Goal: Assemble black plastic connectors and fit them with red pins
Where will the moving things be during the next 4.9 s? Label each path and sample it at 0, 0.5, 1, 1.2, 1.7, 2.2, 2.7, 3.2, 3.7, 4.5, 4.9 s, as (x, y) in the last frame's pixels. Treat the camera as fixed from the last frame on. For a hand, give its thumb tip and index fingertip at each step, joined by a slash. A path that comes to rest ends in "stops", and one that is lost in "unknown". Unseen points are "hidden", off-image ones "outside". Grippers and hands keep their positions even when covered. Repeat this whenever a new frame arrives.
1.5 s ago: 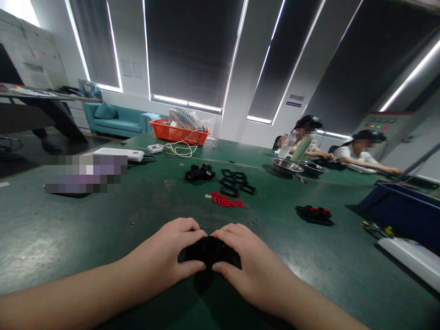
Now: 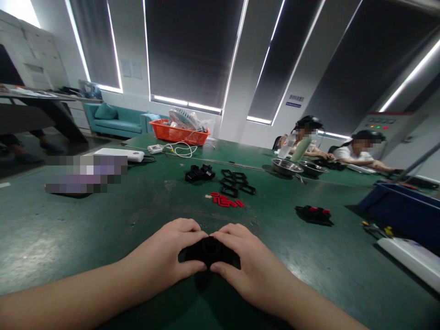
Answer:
left hand: (199, 261)/(209, 250) (198, 264)/(211, 239) (199, 263)/(210, 244) (199, 263)/(210, 244) (199, 263)/(210, 244) (198, 263)/(209, 246) (198, 262)/(209, 245) (198, 263)/(209, 246) (198, 263)/(209, 246) (198, 261)/(207, 251) (199, 262)/(206, 252)
right hand: (216, 267)/(206, 251) (216, 267)/(205, 245) (216, 267)/(204, 245) (216, 267)/(204, 245) (216, 267)/(204, 246) (216, 267)/(204, 247) (216, 266)/(204, 246) (216, 266)/(204, 246) (217, 267)/(205, 242) (217, 267)/(207, 251) (216, 267)/(208, 252)

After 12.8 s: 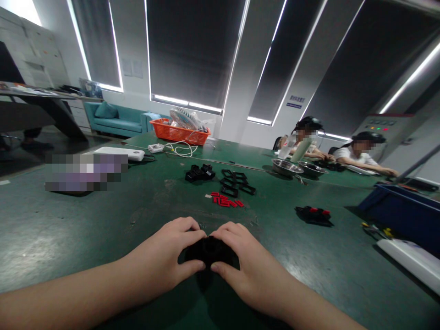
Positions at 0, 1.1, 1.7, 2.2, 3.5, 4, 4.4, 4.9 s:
red pin: hidden hidden hidden hidden hidden (225, 231) (227, 236) (240, 241)
right hand: (215, 266)/(208, 251) (221, 267)/(208, 248) (220, 267)/(209, 250) (230, 223)/(224, 209) (223, 230)/(213, 223) (228, 235)/(220, 228) (229, 240)/(220, 239) (236, 240)/(227, 229)

